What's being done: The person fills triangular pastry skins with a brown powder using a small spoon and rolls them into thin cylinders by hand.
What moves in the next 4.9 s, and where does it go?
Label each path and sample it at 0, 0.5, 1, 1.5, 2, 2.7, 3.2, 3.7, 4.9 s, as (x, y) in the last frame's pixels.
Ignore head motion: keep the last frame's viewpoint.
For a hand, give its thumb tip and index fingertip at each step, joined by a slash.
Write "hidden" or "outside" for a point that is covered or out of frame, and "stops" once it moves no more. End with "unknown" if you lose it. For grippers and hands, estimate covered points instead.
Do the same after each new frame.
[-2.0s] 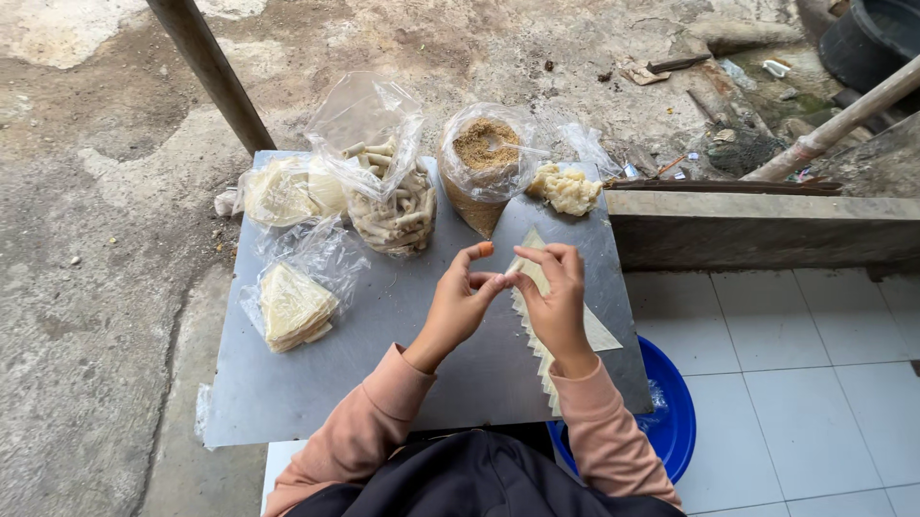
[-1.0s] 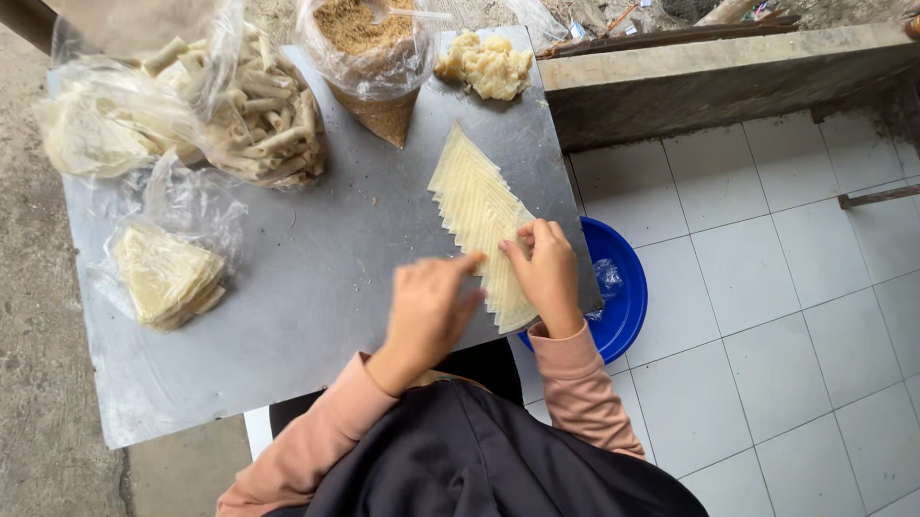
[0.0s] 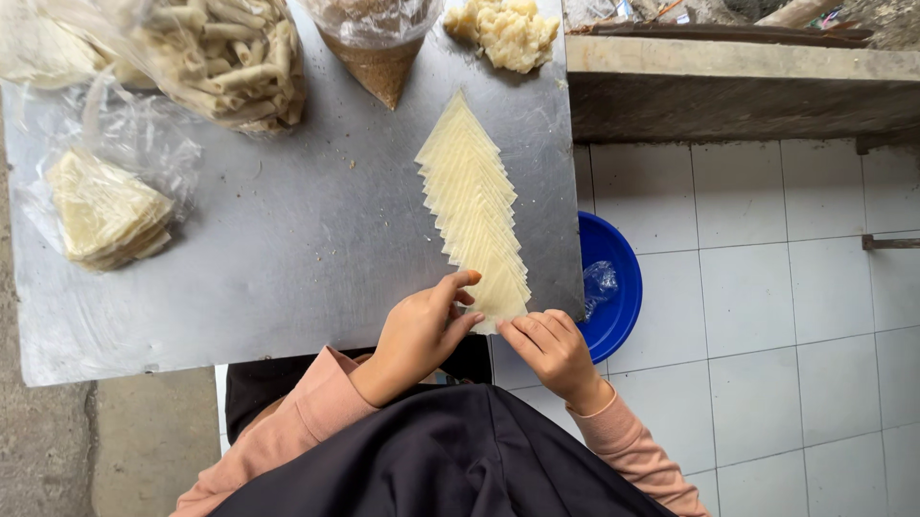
triangular pastry skin: (497, 302) (499, 298) (511, 299) (514, 297) (515, 293) (500, 293) (500, 295) stops
left hand: (478, 316)/(474, 273) (487, 330)/(506, 306) (489, 325)/(503, 305) (496, 322)/(505, 304) (494, 322)/(502, 304) (490, 322)/(501, 303) (490, 322)/(501, 305) (489, 326)/(500, 307) (503, 298)/(456, 213)
right hand: (512, 334)/(502, 320) (528, 317)/(523, 308) (520, 325)/(520, 314) (516, 324)/(516, 316) (517, 324)/(516, 316) (524, 327)/(514, 313) (523, 321)/(515, 311) (533, 320)/(522, 310) (515, 50)/(487, 18)

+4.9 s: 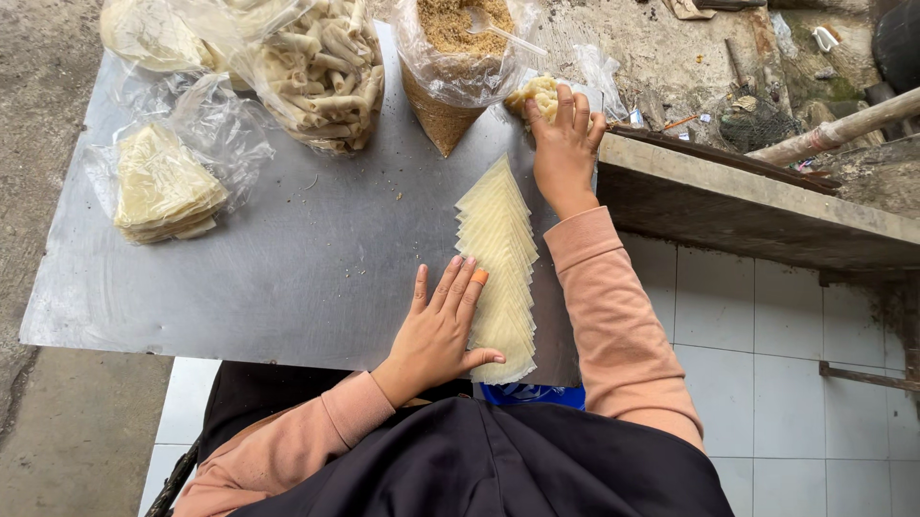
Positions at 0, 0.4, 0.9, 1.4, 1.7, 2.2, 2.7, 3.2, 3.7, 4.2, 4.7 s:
left hand: (504, 360)/(474, 270) (507, 362)/(476, 270) (515, 369)/(479, 258) (513, 368)/(478, 256) (513, 368)/(476, 255) (514, 370)/(475, 254) (517, 366)/(478, 253) stops
right hand: (549, 135)/(529, 104) (559, 154)/(540, 137) (549, 335)/(516, 320) (558, 333)/(516, 307) (545, 335)/(505, 332) (540, 300)/(502, 296) (568, 207)/(517, 187) (550, 148)/(528, 134) (558, 286)/(513, 267) (546, 283)/(509, 275) (563, 220)/(506, 216)

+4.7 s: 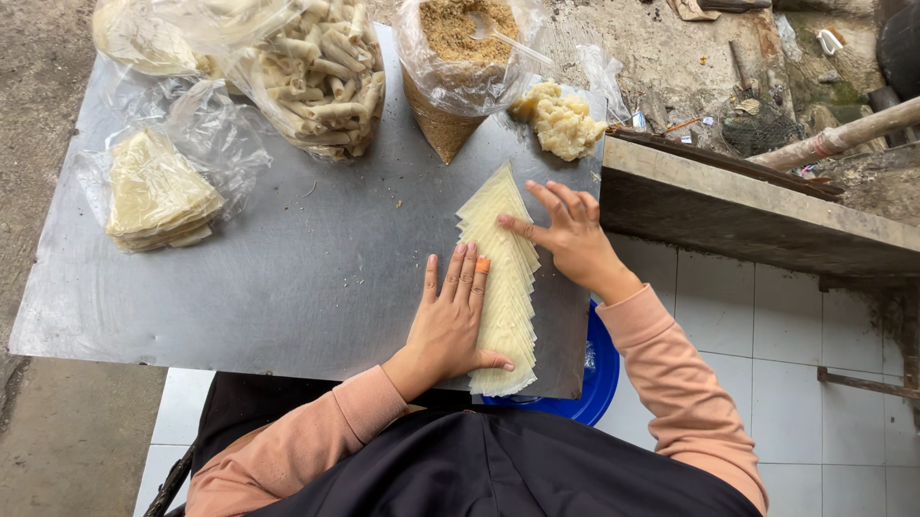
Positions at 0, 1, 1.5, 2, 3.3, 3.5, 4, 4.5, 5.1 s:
left hand: (515, 370)/(477, 257) (515, 325)/(478, 229) (517, 324)/(475, 227) (518, 324)/(475, 227) (518, 325)/(475, 227) (518, 325)/(476, 227) (516, 319)/(474, 227) (483, 378)/(483, 314) (477, 381)/(483, 333)
right hand: (557, 223)/(501, 219) (542, 252)/(505, 212) (556, 228)/(504, 213) (559, 146)/(525, 112) (554, 195)/(504, 181) (558, 173)/(510, 153) (565, 202)/(536, 159) (539, 374)/(504, 360) (542, 402)/(519, 366)

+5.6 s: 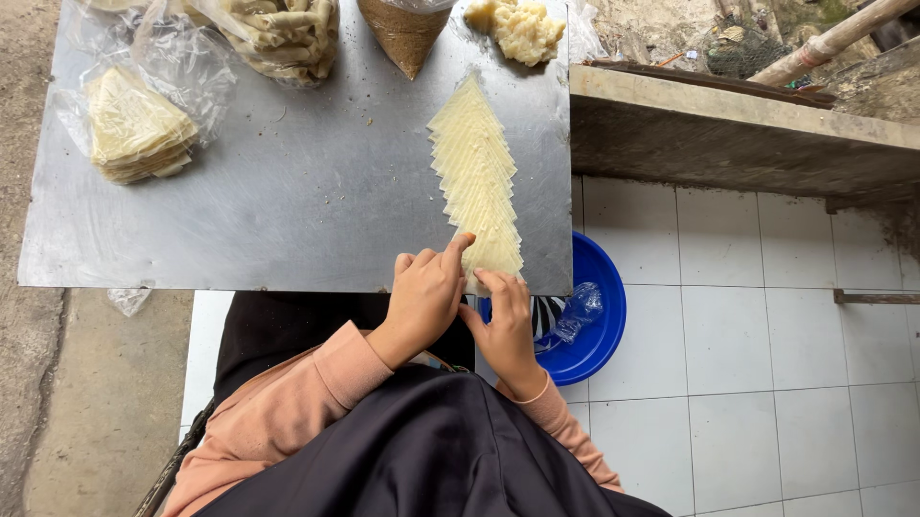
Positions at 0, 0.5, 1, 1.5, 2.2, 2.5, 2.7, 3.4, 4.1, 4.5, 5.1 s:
small clear plastic spoon: outside outside outside outside outside outside outside (403, 153) (390, 182) outside outside
triangular pastry skin: (493, 267) (497, 251) (500, 203) (339, 116) (323, 143) (323, 143) (323, 143) (323, 143) (323, 143) (323, 143) (333, 152)
left hand: (460, 276)/(468, 235) (466, 267)/(478, 225) (408, 232)/(411, 188) (280, 179)/(270, 134) (323, 183)/(298, 131) (325, 177)/(308, 135) (321, 184)/(310, 144) (308, 184)/(300, 143) (308, 176)/(300, 135) (313, 176)/(305, 135) (327, 182)/(314, 135)
right hand: (460, 303)/(480, 270) (506, 264)/(524, 240) (522, 184)/(542, 150) (320, 150)/(315, 111) outside outside outside (460, 137)/(443, 139) (433, 177)/(421, 176) outside (368, 197)/(378, 194)

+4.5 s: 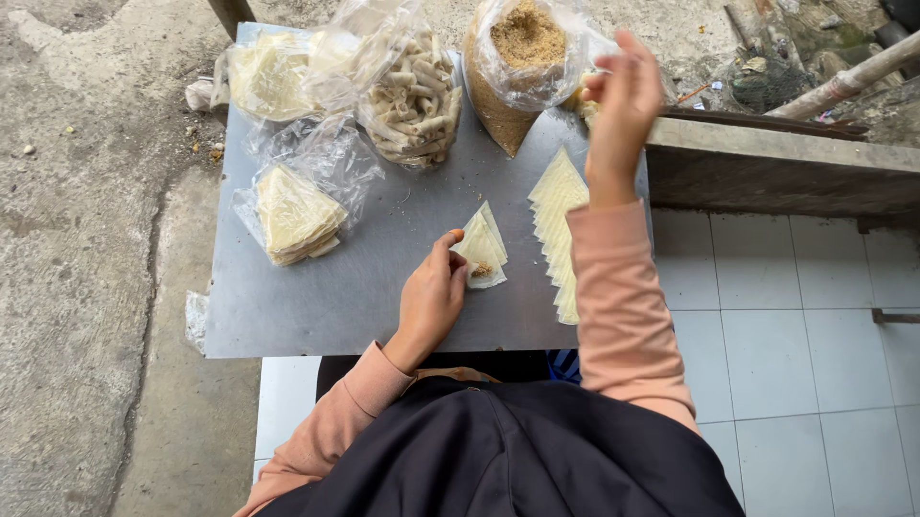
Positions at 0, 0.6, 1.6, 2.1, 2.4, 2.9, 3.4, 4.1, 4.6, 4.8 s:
small clear plastic spoon: (578, 57) (549, 57) (549, 57) (549, 57) hidden hidden hidden hidden hidden hidden
triangular pastry skin: (482, 246) (484, 249) (484, 254) (483, 266) (474, 275) (480, 280) (480, 277) (481, 269) (480, 249) (481, 256)
left hand: (463, 267)/(458, 235) (474, 271)/(467, 235) (469, 292)/(484, 260) (476, 296)/(481, 266) (475, 289)/(472, 260) (475, 289)/(477, 267) (473, 291)/(476, 262) (471, 265)/(466, 248) (471, 214)/(459, 183) (472, 248)/(475, 217)
right hand: (623, 65)/(633, 49) (502, 279)/(511, 276) (481, 293)/(483, 273) (481, 288)/(481, 282) (481, 288)/(489, 279) (482, 295)/(481, 288) (482, 284)/(489, 276) (484, 261)/(493, 255) (490, 204)/(509, 201) (513, 225)/(507, 217)

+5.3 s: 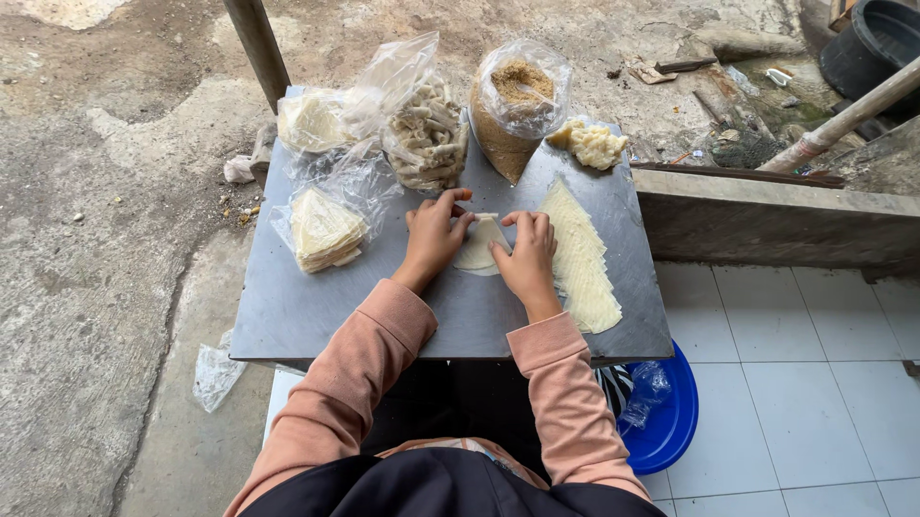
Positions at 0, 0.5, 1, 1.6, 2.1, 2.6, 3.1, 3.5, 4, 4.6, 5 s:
small clear plastic spoon: hidden hidden hidden (537, 84) (542, 89) (556, 97) (509, 249) (458, 297) (454, 305) (547, 122) (531, 90)
triangular pastry skin: (482, 217) (449, 218) (415, 219) stops
triangular pastry skin: hidden (488, 267) (488, 267) (488, 267) (488, 267) (486, 268) (455, 294) (441, 301) stops
left hand: (471, 215)/(467, 193) (439, 228)/(438, 193) (471, 255)/(469, 224) (461, 257)/(469, 223) (472, 251)/(466, 214) (475, 250)/(467, 210) (447, 306)/(433, 251) (416, 312)/(400, 262) (417, 307)/(397, 260) (421, 301)/(403, 267) (429, 305)/(412, 265)
right hand: (492, 245)/(507, 221) (494, 246)/(505, 244) (521, 205)/(535, 200) (547, 83)/(545, 80) (571, 80)/(553, 85) (604, 104)/(591, 101) (568, 243)/(553, 244) (504, 287)/(488, 287) (497, 302)/(486, 307) (586, 134)/(573, 129) (506, 222)/(515, 202)

